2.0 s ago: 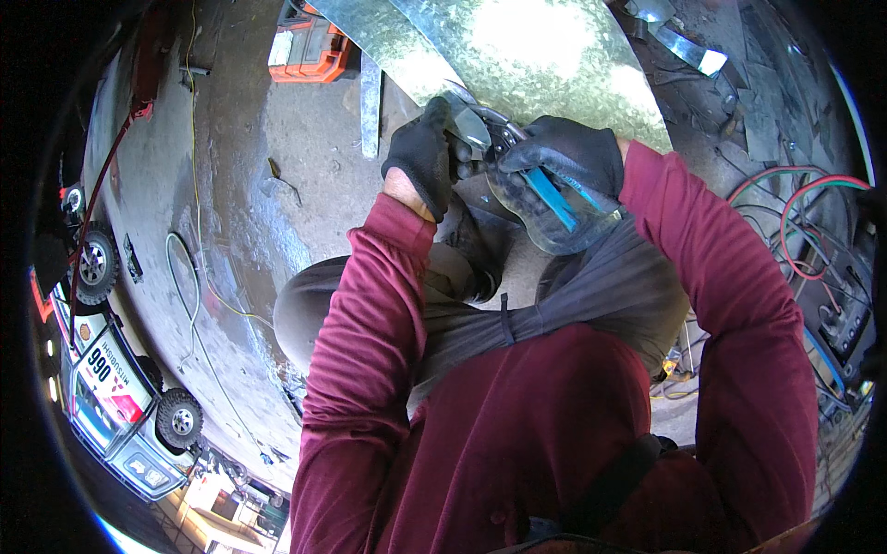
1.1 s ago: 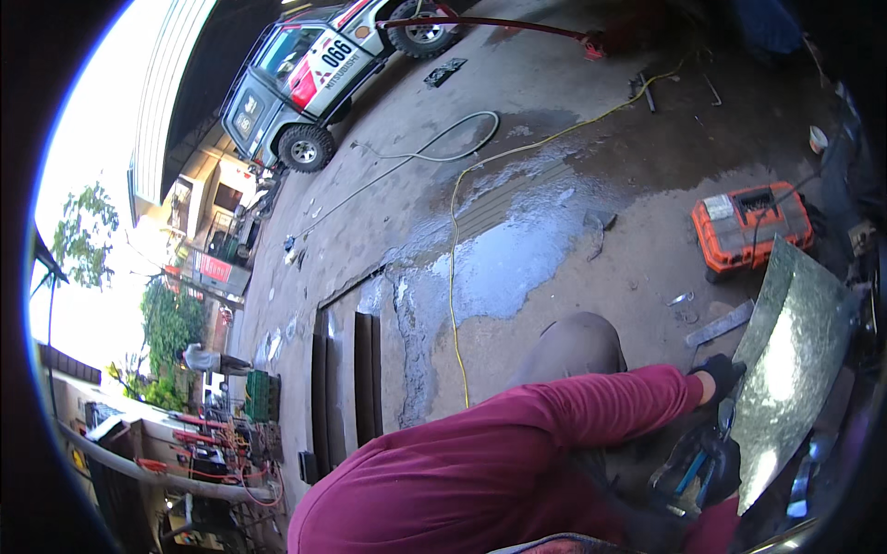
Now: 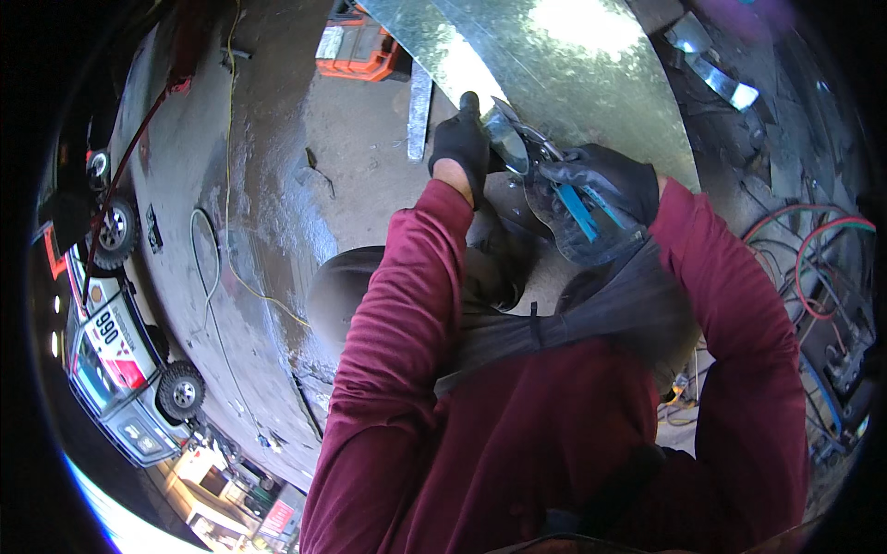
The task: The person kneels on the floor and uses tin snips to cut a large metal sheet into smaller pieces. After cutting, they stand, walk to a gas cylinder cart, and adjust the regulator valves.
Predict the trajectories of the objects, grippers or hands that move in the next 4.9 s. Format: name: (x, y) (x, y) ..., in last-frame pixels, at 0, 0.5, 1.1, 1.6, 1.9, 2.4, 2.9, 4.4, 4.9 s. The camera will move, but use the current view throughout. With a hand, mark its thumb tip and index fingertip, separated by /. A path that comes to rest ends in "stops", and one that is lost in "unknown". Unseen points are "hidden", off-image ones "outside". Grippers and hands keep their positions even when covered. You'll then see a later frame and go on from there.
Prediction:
large galvanized metal sheet: (575, 69) (594, 96) (590, 85) (591, 88) (583, 76) (579, 74) (572, 77) (545, 70) (553, 74)
curled metal strip: (506, 141) (501, 142) (502, 134) (502, 127) (502, 129) (503, 133) (496, 135) (500, 138) (489, 131)
left hand: (476, 126)/(473, 113) (464, 96)/(486, 130) (471, 101)/(490, 119) (470, 98)/(497, 119) (471, 98)/(505, 118) (477, 104)/(505, 122) (453, 90)/(473, 112) (458, 91)/(479, 122) (446, 91)/(462, 107)
right hand: (545, 168)/(540, 190) (540, 183)/(543, 198) (538, 175)/(550, 199) (532, 177)/(539, 188) (534, 168)/(540, 191) (530, 181)/(535, 180) (531, 180)/(541, 194) (530, 182)/(542, 172) (523, 182)/(535, 191)

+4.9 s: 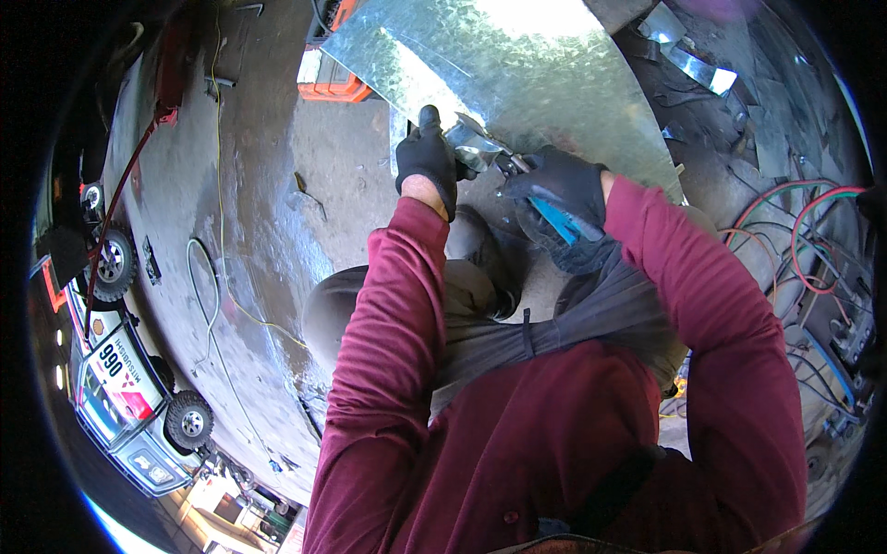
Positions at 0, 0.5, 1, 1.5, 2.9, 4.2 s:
blue-handled tin snips: (524, 169) (520, 174) (522, 167) (521, 168) (500, 164) (510, 154)
large galvanized metal sheet: (527, 80) (522, 78) (518, 74) (511, 65) (515, 81) (514, 76)
left hand: (424, 108)/(442, 122) (424, 108)/(453, 128) (430, 115)/(448, 123) (431, 116)/(455, 133) (396, 135)/(400, 136) (407, 98)/(432, 114)
right hand: (506, 189)/(519, 196) (503, 193)/(515, 187) (506, 186)/(515, 188) (500, 180)/(512, 186) (484, 183)/(492, 175) (487, 174)/(497, 179)

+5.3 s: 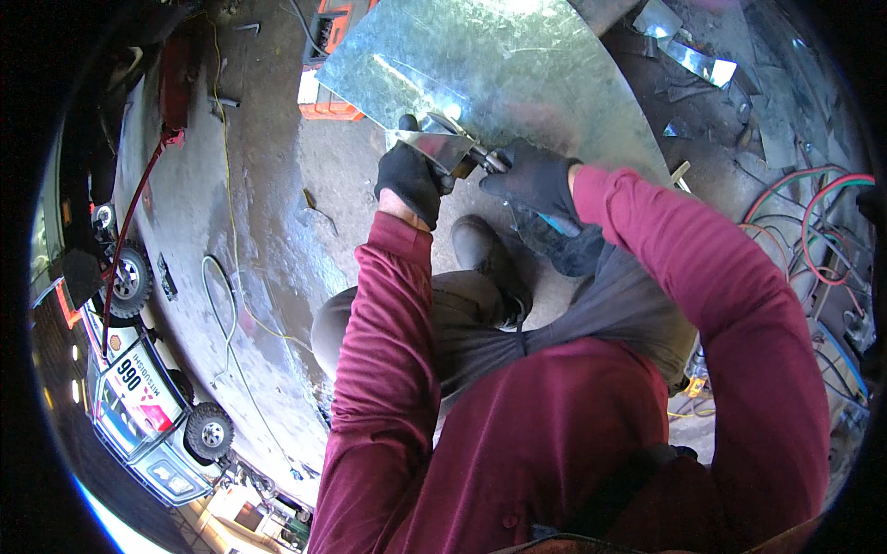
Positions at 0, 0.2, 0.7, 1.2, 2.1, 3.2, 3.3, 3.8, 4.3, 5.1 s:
blue-handled tin snips: (492, 162) (497, 168) (501, 180) (497, 179) (481, 182) (494, 195) (494, 196) (496, 193) (494, 196) (488, 206)
large galvanized metal sheet: (506, 80) (507, 83) (512, 93) (511, 96) (515, 93) (522, 114) (523, 115) (526, 111) (532, 117) (523, 119)
curled metal strip: (443, 148) (460, 164) (456, 181) (450, 181) (420, 164) (444, 200) (437, 198) (426, 195) (419, 190) (437, 216)
left hand: (421, 132)/(440, 132) (404, 122)/(433, 138) (402, 121)/(429, 130) (408, 127)/(434, 134) (427, 144)/(444, 148) (399, 132)/(425, 136) (398, 131)/(426, 136) (399, 138)/(428, 148) (412, 147)/(437, 160) (411, 144)/(427, 149)
right hand: (487, 186)/(503, 181) (489, 191)/(500, 177) (489, 202)/(504, 203) (481, 202)/(493, 202) (476, 202)/(493, 189) (484, 218)/(498, 208) (486, 218)/(501, 207) (484, 216)/(498, 221) (483, 220)/(495, 214) (485, 219)/(496, 211)

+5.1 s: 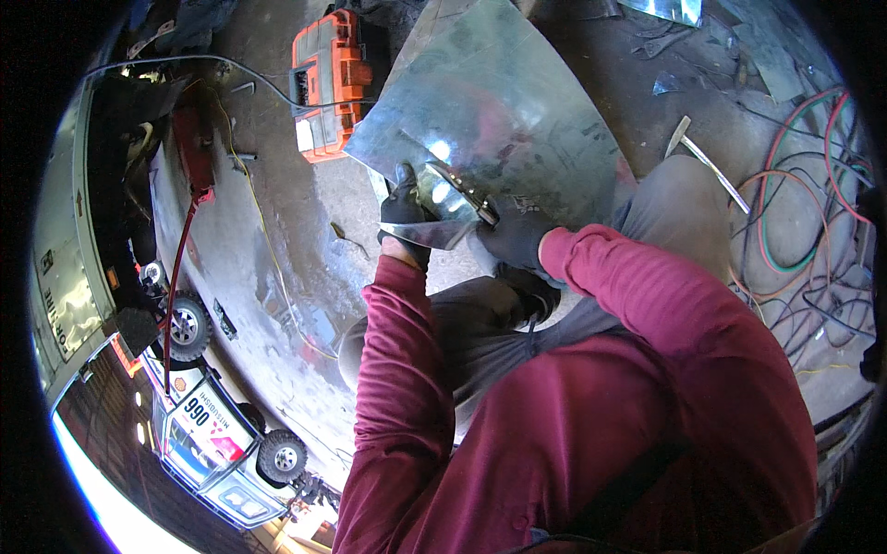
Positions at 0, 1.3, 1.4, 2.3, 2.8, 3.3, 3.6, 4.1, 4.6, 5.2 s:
blue-handled tin snips: (482, 211) (459, 202) (460, 200) (471, 202) (473, 199) (477, 200) (479, 196) (474, 196) (472, 188) (540, 215)
large galvanized metal sheet: (499, 118) (503, 128) (505, 129) (501, 121) (504, 124) (497, 119) (504, 115) (504, 118) (507, 109) (516, 108)
curled metal strip: (441, 229) (388, 194) (386, 194) (419, 221) (484, 248) (454, 233) (432, 218) (419, 204) (413, 194) (541, 193)
left hand: (397, 169)/(417, 168) (388, 179)/(406, 171) (397, 184)/(409, 175) (370, 183)/(386, 175) (465, 351)/(488, 274) (383, 155)/(407, 171) (383, 150)/(411, 155) (385, 154)/(413, 150) (404, 178)/(412, 165) (419, 130)/(437, 148)
right hand: (479, 224)/(493, 213) (452, 238)/(476, 233) (452, 236)/(477, 234) (469, 222)/(480, 211) (467, 226)/(483, 209) (474, 221)/(482, 210) (467, 225)/(480, 222) (469, 219)/(487, 218) (467, 214)/(482, 218) (502, 194)/(487, 181)

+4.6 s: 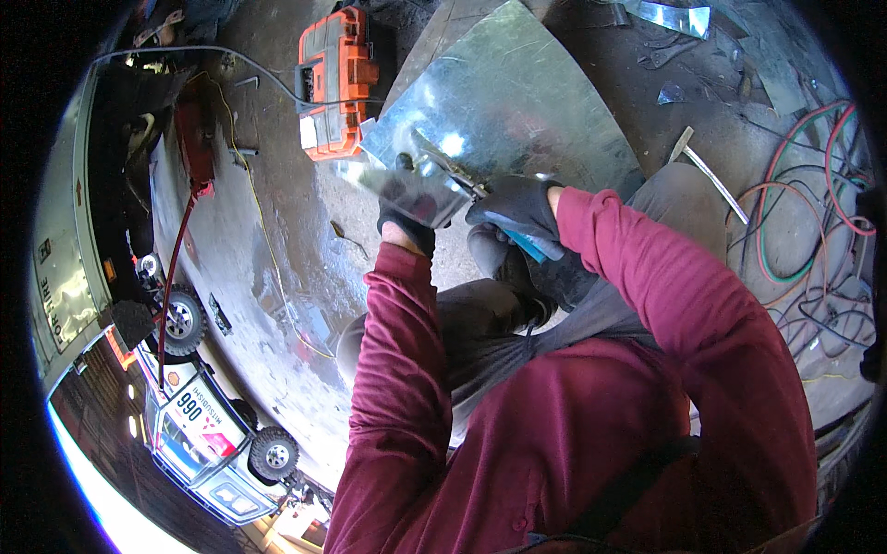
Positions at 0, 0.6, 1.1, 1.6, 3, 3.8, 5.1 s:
blue-handled tin snips: (477, 191) (543, 220) (520, 205) (518, 201) (526, 209) (501, 176) (503, 180)
curled metal strip: (416, 195) (545, 199) (534, 165) (531, 152) (538, 174) (528, 151) (524, 139)
left hand: (408, 179)/(416, 166) (425, 132)/(442, 150) (421, 128)/(444, 148) (421, 130)/(443, 146) (423, 130)/(450, 147) (412, 123)/(442, 144) (422, 133)/(452, 154)
right hand: (471, 217)/(485, 221) (506, 198)/(491, 184) (491, 202)/(494, 206) (487, 204)/(492, 202) (495, 209)/(498, 198) (494, 176)/(489, 189) (483, 188)/(487, 190)

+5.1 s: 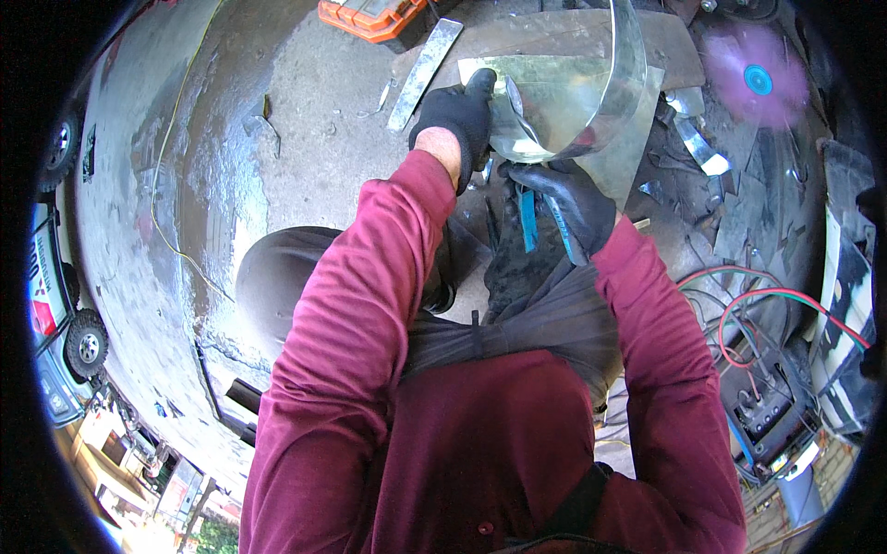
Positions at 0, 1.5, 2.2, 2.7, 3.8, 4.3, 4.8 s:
blue-handled tin snips: (534, 173) (536, 177) (529, 169) (536, 165) (522, 158) (642, 196) (689, 294)
large galvanized metal sheet: (582, 122) (583, 124) (581, 124) (585, 118) (584, 129) (557, 158) (557, 158)
curled metal strip: (565, 152) (569, 146) (572, 127) (582, 133) (571, 100) outside (479, 16)
left hand: (487, 76)/(481, 112) (489, 72)/(485, 108) (483, 79)/(487, 111) (487, 80)/(487, 111) (494, 94)/(482, 96) (337, 2)/(361, 27) (384, 3)/(408, 17)
right hand: (513, 168)/(505, 170) (514, 178)/(507, 168) (512, 168)/(502, 168) (520, 164)/(510, 167) (497, 153)/(490, 154) (621, 210)/(619, 206) (691, 287)/(680, 284)

